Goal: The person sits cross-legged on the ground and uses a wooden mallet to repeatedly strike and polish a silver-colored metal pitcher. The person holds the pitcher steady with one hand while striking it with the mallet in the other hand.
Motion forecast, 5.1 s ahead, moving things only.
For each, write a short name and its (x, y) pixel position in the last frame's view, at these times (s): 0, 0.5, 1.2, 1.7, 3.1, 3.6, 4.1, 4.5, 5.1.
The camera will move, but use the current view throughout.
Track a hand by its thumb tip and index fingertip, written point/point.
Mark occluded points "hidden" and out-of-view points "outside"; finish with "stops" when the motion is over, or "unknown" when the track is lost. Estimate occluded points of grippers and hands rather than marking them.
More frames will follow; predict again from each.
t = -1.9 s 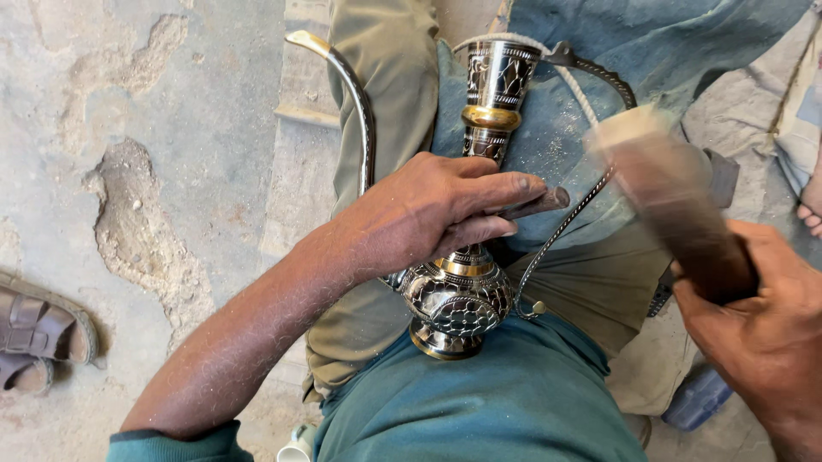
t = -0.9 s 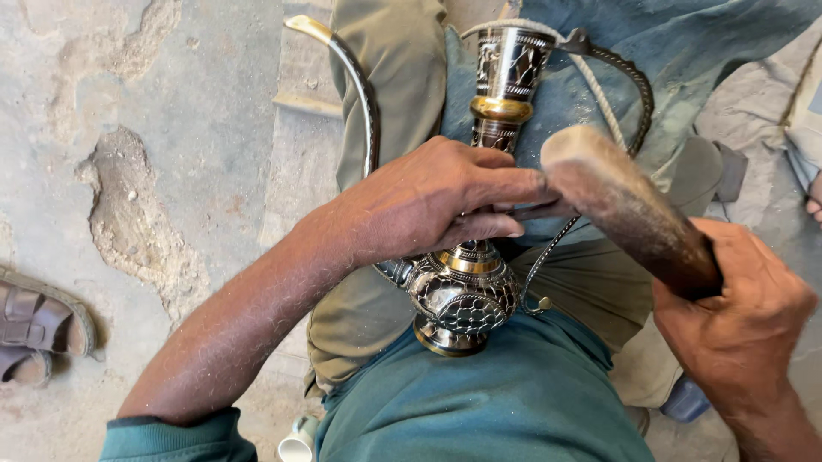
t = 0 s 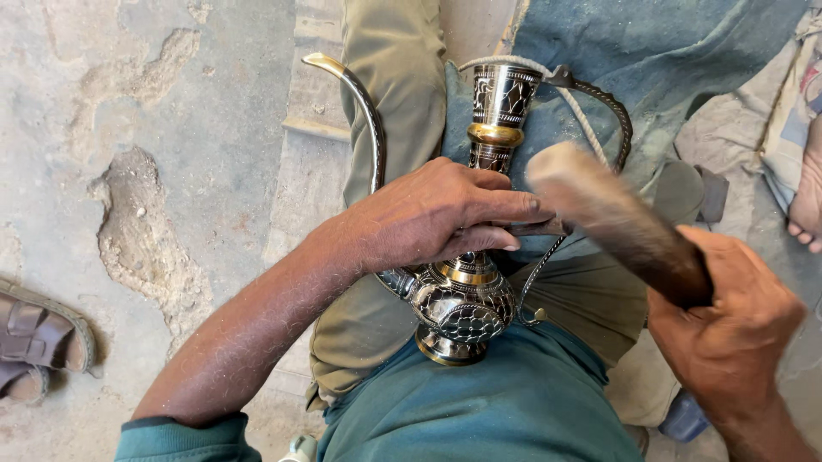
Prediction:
wooden mallet: (619, 225) (751, 214) (712, 218) (710, 218) (545, 232) (557, 236) (553, 225) (517, 194) (511, 189)
engraved silver pitcher: (473, 244) (476, 243) (477, 236) (467, 240) (460, 232) (463, 233) (470, 235) (470, 239) (477, 241)
small metal chisel: (533, 228) (540, 200) (548, 199) (476, 157) hidden hidden hidden hidden hidden
left hand: (517, 249)/(553, 211) (530, 226)/(549, 187) (532, 221)/(571, 182) (487, 200)/(495, 157) (448, 225)/(434, 208) (452, 224)/(439, 203) (458, 220)/(447, 195) (460, 217)/(449, 199) (471, 213)/(456, 198)
right hand: (647, 267)/(672, 229) (657, 282)/(682, 265) (648, 280)/(661, 248) (650, 281)/(664, 260) (718, 267)/(687, 199) (713, 279)/(691, 209) (695, 281)/(684, 210) (673, 272)/(667, 194) (676, 249)/(667, 161)

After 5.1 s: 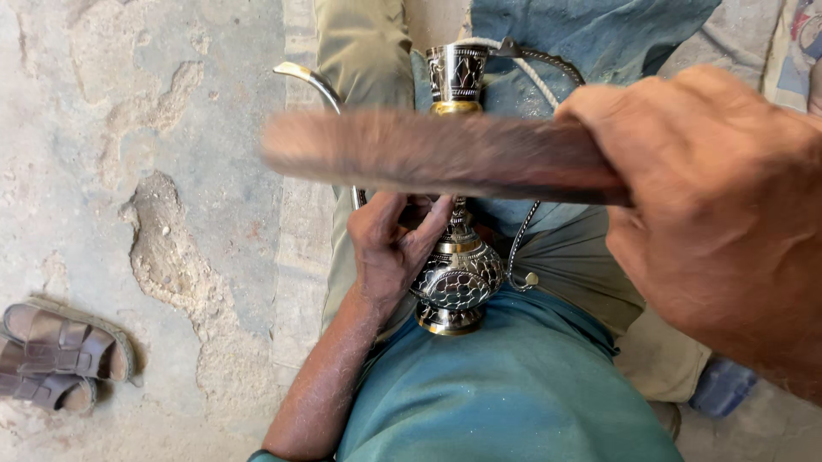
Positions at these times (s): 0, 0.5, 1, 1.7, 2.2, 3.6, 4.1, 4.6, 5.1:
wooden mallet: (462, 157) (463, 76) (726, 211) (607, 221) (599, 217) hidden (711, 221) (658, 164) (676, 189)
engraved silver pitcher: (456, 218) (456, 218) (469, 206) (489, 198) (493, 193) (476, 213) (454, 208) stops
small metal chisel: hidden (425, 184) (513, 172) (545, 177) (543, 173) hidden hidden (364, 183) (374, 219)
left hand: (450, 194)/(434, 181) (453, 197)/(430, 183) (508, 191)/(528, 147) (524, 186)/(567, 158) (529, 193)/(568, 158) (472, 185)/(468, 199) (398, 203)/(392, 181) (381, 188)/(375, 181) (396, 218)/(395, 194)
right hand: (623, 193)/(593, 109) (583, 173)/(582, 105) (673, 226)/(729, 175) (607, 278)/(619, 245) (588, 280)/(596, 263) unknown

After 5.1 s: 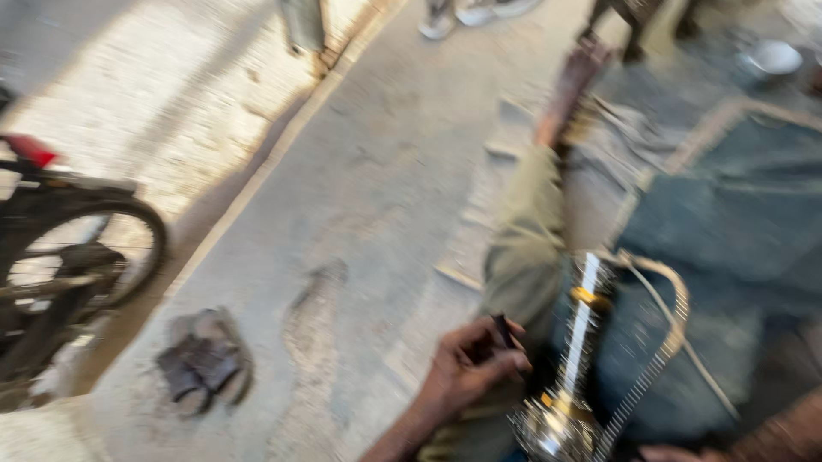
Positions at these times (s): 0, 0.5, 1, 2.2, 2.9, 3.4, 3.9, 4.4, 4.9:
wooden mallet: (786, 434) (801, 401) (803, 359) (694, 306) (689, 301) (681, 314) (668, 300) (695, 304) (664, 324)
engraved silver pitcher: (572, 372) (563, 342) (568, 337) (563, 350) (564, 349) (567, 350) (569, 349) stops
small metal chisel: (503, 334) (545, 308) (548, 313) (564, 314) (560, 310) (557, 315) stops
left hand: (523, 341)/(526, 323) (557, 330)/(555, 297) (564, 332)/(553, 304) (569, 337)/(561, 302) (569, 333)/(558, 300) (570, 333)/(557, 309) (568, 334)/(556, 306) (568, 335)/(557, 305) (571, 334)/(560, 313)
right hand: (618, 381)/(638, 351) (710, 460)/(751, 421) outside/(806, 433) (760, 416)/(730, 329) (738, 395)/(708, 319) (740, 383)/(730, 313) (750, 403)/(715, 313) (734, 398)/(715, 319) (751, 413)/(729, 325)

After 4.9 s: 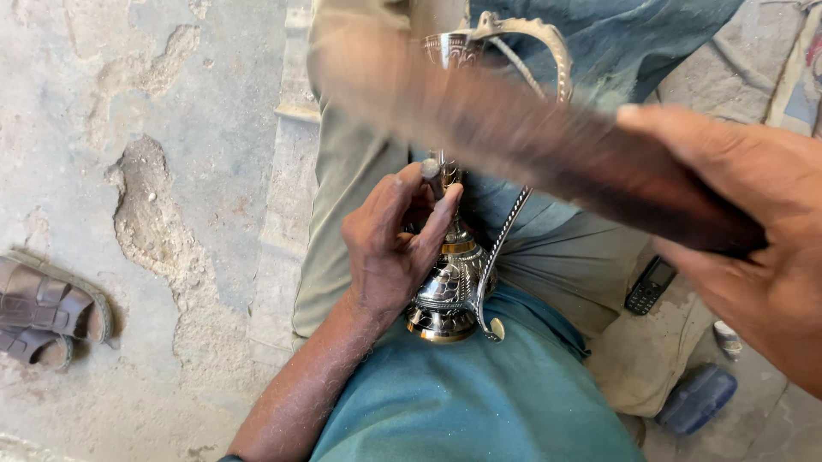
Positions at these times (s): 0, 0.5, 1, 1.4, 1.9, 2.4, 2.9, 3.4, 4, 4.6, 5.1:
wooden mallet: (552, 144) (544, 145) (563, 184) (545, 137) (547, 172) (532, 161) (534, 131) (550, 181) (545, 165) (563, 171) (556, 176)
right hand: (653, 220)/(626, 120) (643, 218)/(623, 124) (647, 213)/(629, 124) (642, 214)/(620, 117) (650, 222)/(614, 126) (637, 222)/(622, 133) (632, 216)/(607, 126) (643, 224)/(606, 126) (642, 207)/(610, 119) (652, 221)/(618, 130) (652, 230)/(614, 133)

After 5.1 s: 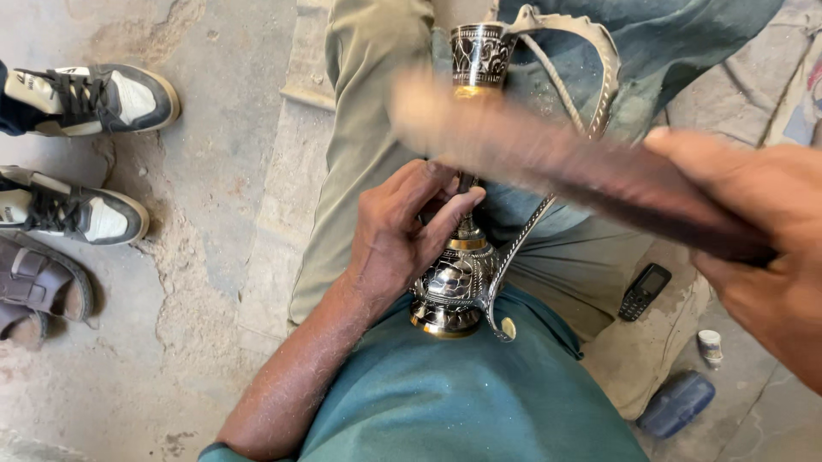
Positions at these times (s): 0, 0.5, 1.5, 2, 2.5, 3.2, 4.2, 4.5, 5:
wooden mallet: (584, 173) (579, 142) (764, 116) (821, 159) outside (688, 143) (631, 149) (718, 132) (698, 141)
small metal chisel: (462, 184) (449, 176) (297, 161) (480, 118) (515, 135) (521, 140) (533, 151) stops
left hand: (475, 199)/(460, 163) (473, 195)/(447, 156) (334, 171)/(313, 151) (480, 161)/(486, 102) (501, 163)/(530, 108) (505, 172)/(536, 111) (509, 183)/(541, 126) (510, 184)/(547, 127) (512, 188)/(557, 132)
right hand: (677, 232)/(650, 133) (670, 203)/(660, 115) (652, 215)/(689, 179) (698, 237)/(743, 190) (662, 254)/(707, 196) (640, 271)/(700, 156) (635, 265)/(701, 158) (639, 259)/(690, 161) (638, 258)/(700, 156)

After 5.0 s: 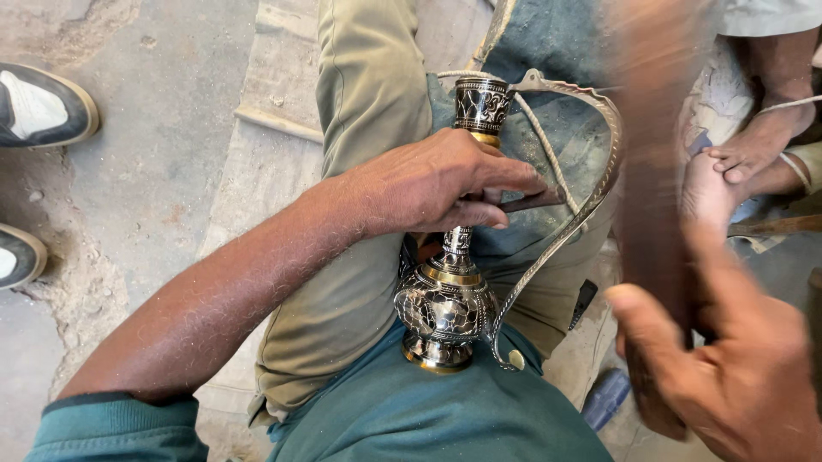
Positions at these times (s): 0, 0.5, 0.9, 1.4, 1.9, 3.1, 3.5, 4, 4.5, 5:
wooden mallet: (655, 205) (603, 209) (683, 202) (656, 200) (748, 326) (608, 217) (596, 233) (592, 232) (676, 295) (669, 250)
small metal chisel: (528, 203) (532, 204) (535, 201) (534, 200) (542, 178) (536, 184) (533, 193) (532, 201) (535, 200) (539, 207)
left hand: (504, 232)/(546, 186) (508, 230)/(547, 183) (510, 228)/(557, 187) (510, 229)/(552, 187) (518, 207)/(551, 160) (512, 210)/(547, 162) (510, 215)/(546, 170) (511, 224)/(546, 185) (510, 226)/(552, 184) (515, 228)/(564, 191)
right hand: (613, 297)/(652, 215) (607, 295)/(655, 206) (616, 280)/(669, 189) (606, 273)/(649, 191) (662, 294)/(690, 270) (607, 279)/(621, 244) (596, 277)/(615, 249) (591, 283)/(611, 263) (614, 287)/(651, 273) (593, 286)/(615, 269)

